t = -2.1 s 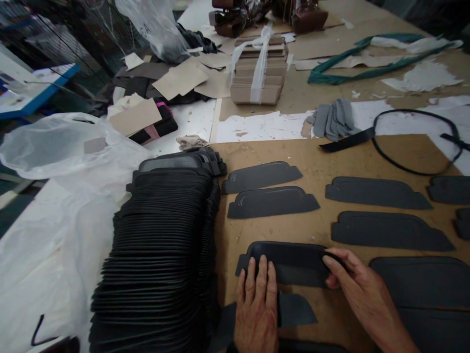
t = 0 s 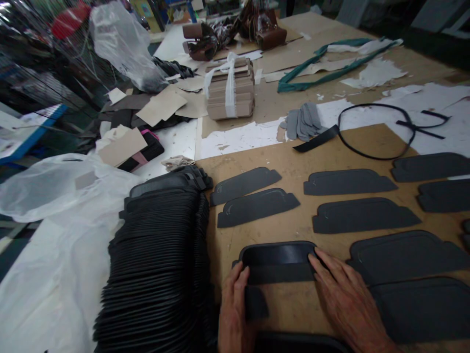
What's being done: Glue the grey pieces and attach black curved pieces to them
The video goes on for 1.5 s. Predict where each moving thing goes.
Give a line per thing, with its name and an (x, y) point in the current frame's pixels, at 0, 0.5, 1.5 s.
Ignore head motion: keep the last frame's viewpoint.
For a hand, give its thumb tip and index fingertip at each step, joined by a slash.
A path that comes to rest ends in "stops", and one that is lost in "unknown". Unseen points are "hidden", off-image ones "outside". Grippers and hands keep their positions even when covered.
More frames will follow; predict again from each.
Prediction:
glossy black curved piece: (278, 254) (275, 257) (287, 267)
flat grey tabbed piece: (278, 272) (274, 274) (293, 290)
flat grey piece: (253, 303) (232, 249) (226, 257)
left hand: (239, 303)/(249, 269) (248, 265)/(240, 266) (249, 272)/(245, 270)
right hand: (326, 281)/(311, 258) (323, 279)/(309, 258) (334, 265)/(330, 269)

